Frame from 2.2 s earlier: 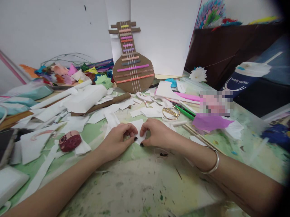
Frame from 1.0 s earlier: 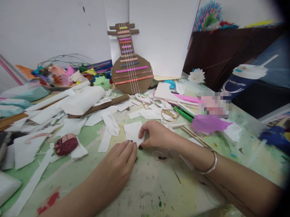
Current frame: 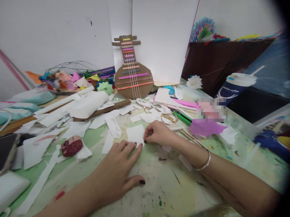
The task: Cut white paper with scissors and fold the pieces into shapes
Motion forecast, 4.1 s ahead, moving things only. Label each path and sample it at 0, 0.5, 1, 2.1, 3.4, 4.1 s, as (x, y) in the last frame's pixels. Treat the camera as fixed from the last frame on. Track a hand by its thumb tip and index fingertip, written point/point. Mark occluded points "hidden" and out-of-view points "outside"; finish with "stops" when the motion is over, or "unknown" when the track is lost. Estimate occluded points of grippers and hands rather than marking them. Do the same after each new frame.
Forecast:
left hand: (144, 178)/(144, 149) (144, 178)/(144, 148) (146, 182)/(146, 148) (130, 132)/(130, 132) (131, 131)/(133, 133) (130, 131)/(133, 132)
right hand: (148, 140)/(145, 139) (144, 141)/(149, 137) (148, 130)/(147, 127) (142, 131)/(138, 130) stops

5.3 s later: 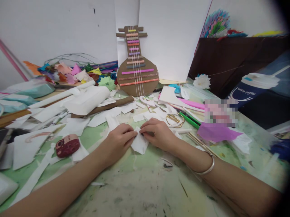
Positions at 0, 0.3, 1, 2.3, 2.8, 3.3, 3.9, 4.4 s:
left hand: (135, 135)/(139, 136) (134, 137)/(140, 137) (134, 138)/(140, 137) (134, 141)/(144, 134) (135, 142)/(144, 137) (133, 143)/(144, 137) stops
right hand: (144, 133)/(139, 135) (145, 134)/(139, 135) (145, 133)/(139, 137) (146, 134)/(137, 129) (147, 128)/(142, 116) (153, 130)/(144, 124) (142, 131)/(138, 125) (146, 130)/(138, 119)

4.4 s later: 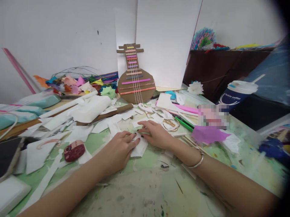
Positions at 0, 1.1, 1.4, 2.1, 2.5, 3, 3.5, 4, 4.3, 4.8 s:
left hand: (131, 147)/(142, 141) (129, 155)/(134, 148) (138, 153)/(139, 154) (125, 148)/(134, 134) (131, 144)/(133, 143) (131, 139)/(132, 141) (128, 139)/(138, 140) (129, 138)/(134, 140) (130, 138)/(134, 137) (132, 140)/(131, 140)
right hand: (144, 134)/(137, 124) (141, 134)/(136, 129) (146, 129)/(135, 128) (143, 139)/(135, 136) (143, 141)/(139, 140) (144, 139)/(141, 139) (143, 139)/(140, 139) (143, 138)/(140, 136) (143, 138)/(140, 136) (144, 139)/(141, 138)

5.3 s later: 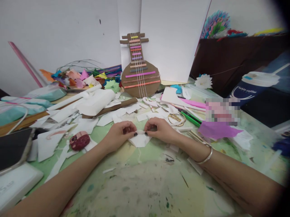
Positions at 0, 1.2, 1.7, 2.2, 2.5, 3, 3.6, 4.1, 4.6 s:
left hand: (136, 133)/(136, 133) (131, 135)/(136, 136) (127, 135)/(137, 139) (131, 136)/(136, 138) (134, 138)/(139, 140) (132, 137)/(134, 136) (129, 142)/(131, 135) (128, 140)/(131, 137) (128, 141)/(135, 139)
right hand: (148, 133)/(145, 132) (150, 133)/(144, 135) (152, 133)/(145, 137) (148, 137)/(145, 136) (149, 137)/(145, 142) (148, 136)/(145, 140) (152, 140)/(145, 135) (152, 140)/(147, 140) (153, 140)/(146, 141)

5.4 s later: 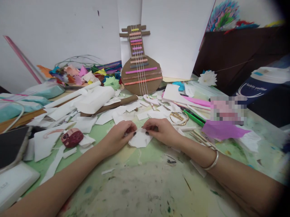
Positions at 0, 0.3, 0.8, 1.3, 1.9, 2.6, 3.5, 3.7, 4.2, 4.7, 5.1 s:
left hand: (133, 132)/(135, 132) (134, 131)/(136, 132) (134, 128)/(135, 131) (129, 130)/(134, 132) (133, 130)/(135, 131) (135, 129)/(135, 131) (132, 129)/(136, 130) (131, 130)/(136, 132) (130, 134)/(136, 135) (132, 133)/(139, 134) (128, 137)/(136, 135)
right hand: (149, 132)/(143, 131) (149, 131)/(143, 128) (148, 131)/(144, 131) (149, 131)/(145, 132) (149, 131)/(145, 131) (149, 131)/(144, 130) (150, 132)/(145, 132) (151, 132)/(144, 133) (148, 138)/(146, 135) (146, 136)/(142, 138) (149, 143)/(147, 145)

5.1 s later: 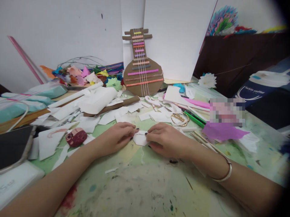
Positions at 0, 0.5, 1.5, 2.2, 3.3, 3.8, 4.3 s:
left hand: (131, 137)/(138, 135) (131, 142)/(136, 142) (133, 137)/(137, 139) (135, 139)/(138, 141) (135, 137)/(143, 128) (137, 137)/(146, 136) (137, 141)/(145, 139)

